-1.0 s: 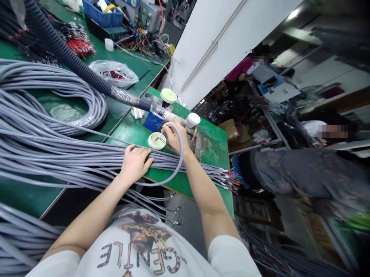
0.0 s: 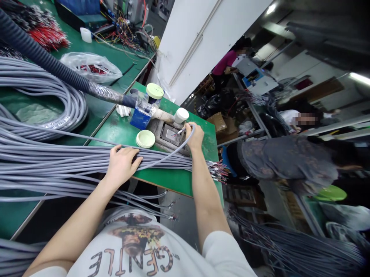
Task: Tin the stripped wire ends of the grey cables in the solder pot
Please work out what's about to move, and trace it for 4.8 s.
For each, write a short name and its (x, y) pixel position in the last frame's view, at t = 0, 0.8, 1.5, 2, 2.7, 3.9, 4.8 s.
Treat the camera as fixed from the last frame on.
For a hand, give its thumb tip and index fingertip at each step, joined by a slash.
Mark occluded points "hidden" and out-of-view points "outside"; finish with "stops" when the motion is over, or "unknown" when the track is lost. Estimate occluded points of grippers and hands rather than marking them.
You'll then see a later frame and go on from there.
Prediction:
grey cable with stripped wire ends: (175, 152) (199, 180) (177, 210) (181, 204) hidden hidden hidden
left hand: (142, 157)/(141, 152) (146, 158)/(148, 158) (173, 183)/(170, 191) (176, 190)/(172, 193) (180, 175)/(177, 175) (188, 179)/(182, 180) (181, 175)/(178, 176)
right hand: (187, 124)/(184, 127) (192, 147)/(186, 143) (176, 200)/(173, 194) (171, 201)/(168, 197) (188, 191)/(180, 188) (185, 197)/(175, 195) (182, 194)/(172, 191)

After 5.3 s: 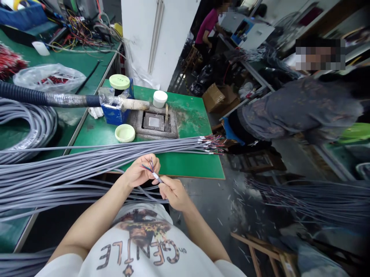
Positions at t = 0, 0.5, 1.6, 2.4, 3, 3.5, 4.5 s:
grey cable with stripped wire ends: (161, 182) (160, 179) (159, 176) (161, 167) (164, 180) (159, 171) (161, 162)
left hand: (155, 166)/(150, 167) (152, 168)/(152, 169) (149, 163)/(148, 167) (157, 164)/(153, 165) (140, 156)/(138, 159) (127, 154)/(129, 155) (128, 156)/(132, 156)
right hand: (160, 183)/(152, 185) (160, 180)/(152, 183) (160, 178)/(152, 178) (160, 168)/(152, 163) (160, 156)/(159, 156) (134, 130)/(137, 135) (136, 122)/(139, 124)

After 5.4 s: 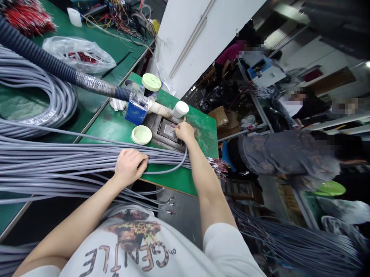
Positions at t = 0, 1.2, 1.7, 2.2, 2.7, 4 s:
grey cable with stripped wire ends: (176, 167) (166, 176) (177, 172) (178, 171) (178, 171) (185, 166)
left hand: (146, 158)/(147, 160) (145, 160)/(146, 162) (145, 159)/(146, 161) (145, 159)/(146, 161) (145, 159)/(146, 161) (180, 172)/(174, 165)
right hand: (176, 129)/(176, 130) (144, 133)/(144, 136) (173, 126)/(171, 129) (176, 129)/(175, 131) (175, 130)/(175, 131) (186, 170)/(181, 158)

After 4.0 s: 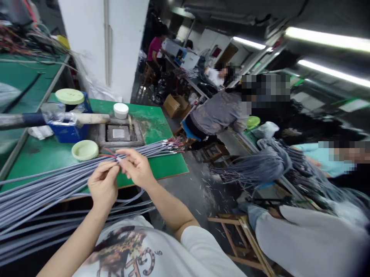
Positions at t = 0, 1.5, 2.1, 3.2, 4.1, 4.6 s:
grey cable with stripped wire ends: (123, 158) (132, 205) (125, 211) (123, 201) (119, 189) (116, 187)
left hand: (118, 164)/(113, 161) (131, 181)/(134, 184) (127, 185)/(130, 195) (111, 178)/(116, 177) (96, 171)/(100, 171) (112, 173)/(108, 180)
right hand: (122, 160)/(118, 152) (138, 162)/(134, 161) (130, 161)/(139, 166) (111, 168)/(112, 172) (107, 186)/(98, 178) (105, 168)/(105, 169)

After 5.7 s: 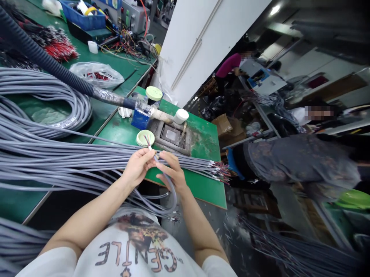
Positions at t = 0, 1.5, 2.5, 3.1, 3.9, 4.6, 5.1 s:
grey cable with stripped wire ends: (172, 187) (172, 152) (159, 144) (198, 182) (180, 196) (176, 195) (173, 205)
left hand: (157, 151)/(155, 155) (130, 146)/(129, 142) (131, 146)/(126, 141) (154, 159)/(153, 157) (173, 182)/(170, 185) (169, 176)/(165, 180) (173, 181)/(171, 180)
right hand: (160, 173)/(156, 163) (171, 117)/(168, 121) (187, 121)/(183, 123) (191, 153)/(188, 147) (170, 189)/(167, 188) (167, 190)/(164, 189) (170, 191)/(165, 193)

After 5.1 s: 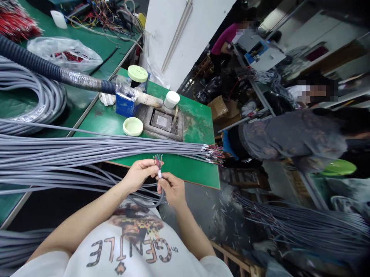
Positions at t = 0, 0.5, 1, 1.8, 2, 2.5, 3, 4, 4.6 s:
grey cable with stripped wire ends: (162, 192) (160, 200) hidden hidden hidden hidden hidden hidden hidden
grey cable with stripped wire ends: hidden hidden hidden (164, 182) (161, 187) (161, 184) (160, 174) (175, 198) (160, 177)
left hand: (160, 168)/(160, 168) (158, 152)/(157, 149) (158, 157)/(159, 155) (160, 170)/(155, 175) (158, 166)/(154, 167) (154, 155)/(151, 157) (156, 155)/(153, 154) (167, 171)/(165, 171) (150, 155)/(148, 155)
right hand: (160, 179)/(155, 181) (183, 203)/(184, 213) (175, 171)/(168, 163) (157, 181)/(155, 186) (158, 176)/(154, 181) (158, 175)/(153, 179) (157, 174)/(155, 181) (172, 172)/(163, 166) (154, 147)/(154, 152)

